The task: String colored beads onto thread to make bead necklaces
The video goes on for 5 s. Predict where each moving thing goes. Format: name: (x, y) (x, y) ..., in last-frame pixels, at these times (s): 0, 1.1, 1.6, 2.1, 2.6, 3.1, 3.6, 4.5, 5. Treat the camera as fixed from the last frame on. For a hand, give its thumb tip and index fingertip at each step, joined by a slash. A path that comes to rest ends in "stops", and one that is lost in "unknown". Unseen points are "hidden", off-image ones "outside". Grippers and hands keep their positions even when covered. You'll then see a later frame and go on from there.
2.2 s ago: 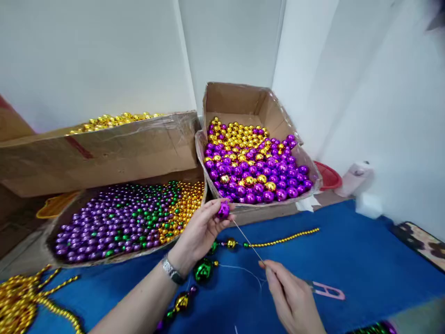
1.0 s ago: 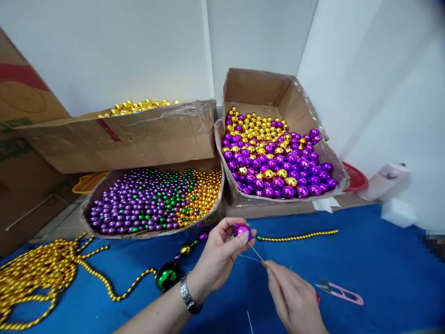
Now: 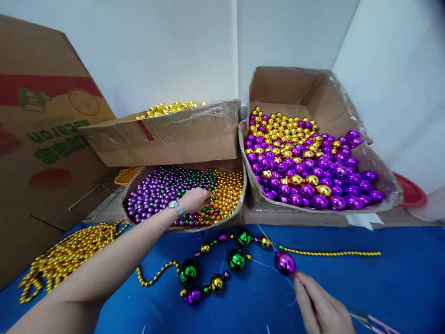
long threading needle: (276, 250) (266, 242) (278, 238) (287, 239) (278, 236) (274, 239) (273, 240) (271, 250) (274, 250)
large purple bead: (284, 263) (276, 255) (290, 253) (298, 255) (289, 251) (284, 254) (283, 254) (280, 265) (285, 265)
small green bead: hidden (249, 215) (280, 237) (287, 238) (278, 236) (273, 238) (272, 238) (273, 253) (276, 253)
large gold bead: hidden hidden hidden hidden (264, 197) (258, 207) (258, 210) (265, 241) (268, 240)
left hand: (207, 202)/(208, 202) (248, 213)/(250, 210) (276, 204)/(279, 194) (300, 180)/(306, 174) (263, 193)/(266, 188) (253, 203)/(256, 202) (256, 206)/(258, 205) (243, 228)/(248, 215) (204, 208)/(207, 208)
right hand: (298, 295)/(292, 277) (292, 278)/(281, 269) (303, 274)/(292, 270) (311, 275)/(301, 267) (302, 275)/(293, 266) (299, 278)/(291, 268) (299, 278)/(289, 264) (286, 269)/(283, 256) (293, 270)/(287, 257)

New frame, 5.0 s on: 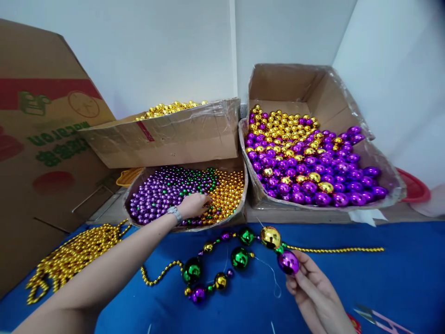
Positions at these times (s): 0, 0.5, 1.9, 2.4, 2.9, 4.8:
long threading needle: (277, 248) (274, 246) (262, 243) (264, 248) (270, 251) outside
multicolored bead necklace: (240, 258) (240, 258) (240, 258) (240, 258) (240, 258) (217, 266)
large purple bead: (288, 263) (287, 263) (277, 258) (275, 261) (271, 278) (234, 259)
small green bead: (280, 250) (277, 251) (264, 247) (264, 250) hidden (244, 268)
large gold bead: (270, 238) (267, 238) (254, 236) (256, 240) (270, 262) (254, 267)
small light purple bead: hidden hidden (237, 215) (247, 229) hidden (266, 272)
left hand: (206, 208)/(209, 207) (197, 206)/(202, 205) (237, 216)/(236, 213) (250, 227)/(249, 225) (268, 232)/(269, 231) (205, 280)/(206, 253)
right hand: (296, 268)/(291, 255) (296, 267)/(290, 256) (290, 263)/(285, 252) (283, 264)/(280, 257) (288, 262)/(280, 244) outside/(431, 266)

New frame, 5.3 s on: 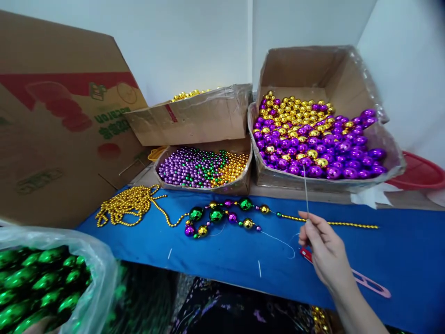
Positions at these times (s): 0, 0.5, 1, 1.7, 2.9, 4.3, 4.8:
long threading needle: (306, 193) (244, 220) (234, 235) (240, 238) (242, 243) (271, 219) (264, 208)
extra-large green bead: hidden hidden (213, 213) (212, 213) (226, 223) (278, 232) (269, 217)
right hand: (307, 224)/(300, 214) (258, 249)/(251, 239) (254, 261)/(245, 253) (257, 264)/(248, 253) (256, 263)/(247, 256) (282, 253)/(280, 250) (273, 231)/(270, 232)

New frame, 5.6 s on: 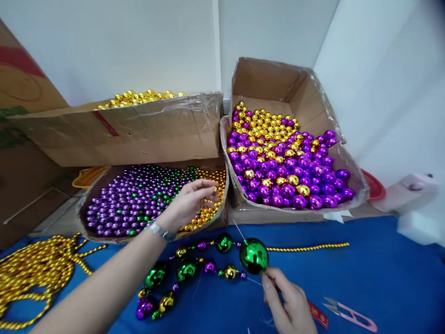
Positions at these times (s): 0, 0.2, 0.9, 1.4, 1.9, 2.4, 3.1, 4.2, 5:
long threading needle: (247, 244) (235, 245) (237, 253) (243, 271) (276, 245) (276, 237) (250, 247) (251, 246) (238, 249)
extra-large green bead: (254, 256) (245, 256) (245, 257) (248, 289) (256, 277) stops
small gold bead: hidden (214, 214) (220, 224) (246, 280) (256, 288) (265, 296) stops
large purple bead: hidden hidden hidden hidden hidden (265, 188) (236, 216) (259, 261) (248, 263)
left hand: (216, 190)/(218, 187) (211, 214)/(217, 210) (217, 230)/(222, 221) (245, 263)/(247, 267) (276, 193)/(279, 191) (272, 191)/(271, 187) (235, 213)/(236, 210) (196, 210)/(194, 211) (218, 217)/(218, 215)
right hand: (267, 280)/(257, 278) (257, 280)/(248, 279) (260, 285)/(251, 281) (268, 288)/(260, 281) (275, 268)/(262, 262) (279, 273)/(268, 260) (268, 282)/(256, 272) (266, 282)/(258, 282) (258, 282)/(254, 293)

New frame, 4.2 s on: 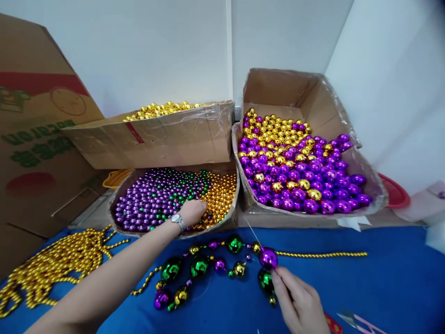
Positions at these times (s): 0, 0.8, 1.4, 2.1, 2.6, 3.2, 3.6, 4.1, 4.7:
long threading needle: (260, 244) (248, 247) (252, 245) (270, 232) (269, 233) (259, 242) (258, 243) (258, 244) (254, 247)
large purple bead: (268, 259) (258, 261) (260, 258) (280, 253) (279, 254) (271, 260) (269, 261) (268, 258) (263, 263)
small green bead: hidden (231, 218) (242, 227) (272, 236) (270, 236) (260, 243) (259, 245) (256, 242) (254, 247)
large gold bead: hidden hidden hidden hidden (254, 200) (245, 210) (243, 213) (250, 225) (244, 233)
left hand: (208, 210)/(206, 210) (230, 215)/(230, 213) (239, 217)/(243, 218) (280, 190)/(287, 185) (254, 192)/(255, 192) (243, 203)/(246, 201) (242, 206)/(243, 204) (255, 227)/(253, 217) (251, 233)/(246, 224)
right hand: (275, 278)/(267, 279) (268, 279)/(263, 289) (270, 275)/(265, 284) (289, 269)/(280, 273) (285, 273)/(279, 279) (280, 281)/(276, 289) (279, 282)/(275, 291) (278, 278)/(271, 279) (272, 273)/(268, 262)

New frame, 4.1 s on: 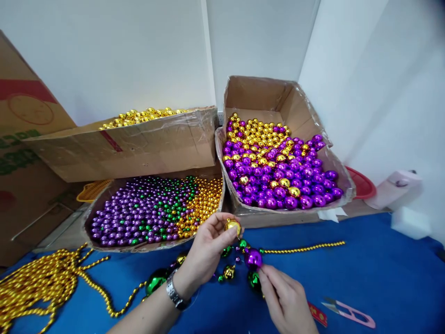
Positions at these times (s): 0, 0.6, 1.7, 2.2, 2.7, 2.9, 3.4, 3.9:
long threading needle: (244, 246) (241, 250) (248, 253) (244, 254) (241, 254) (242, 253) (236, 250) (237, 254)
large purple bead: (254, 259) (250, 265) (256, 267) (254, 268) (251, 269) stops
small green bead: (243, 244) (241, 250) (250, 255) (246, 256) (244, 257) (245, 257) (238, 253) (240, 256)
large gold bead: (233, 228) (229, 236) (242, 246) (239, 247) (235, 249) (237, 247) (229, 244) (229, 249)
small light purple bead: hidden hidden hidden hidden hidden hidden (209, 221) (214, 233)
left hand: (238, 230)/(236, 220) (235, 236)/(231, 228) (188, 212)/(186, 209) (193, 213)/(195, 213) unknown
right hand: (263, 278)/(257, 280) (258, 274)/(255, 263) (261, 267)/(259, 255) (260, 268)/(258, 257) (257, 270)/(256, 257) (257, 269)/(256, 257) (257, 266)/(257, 255) (259, 270)/(259, 259)

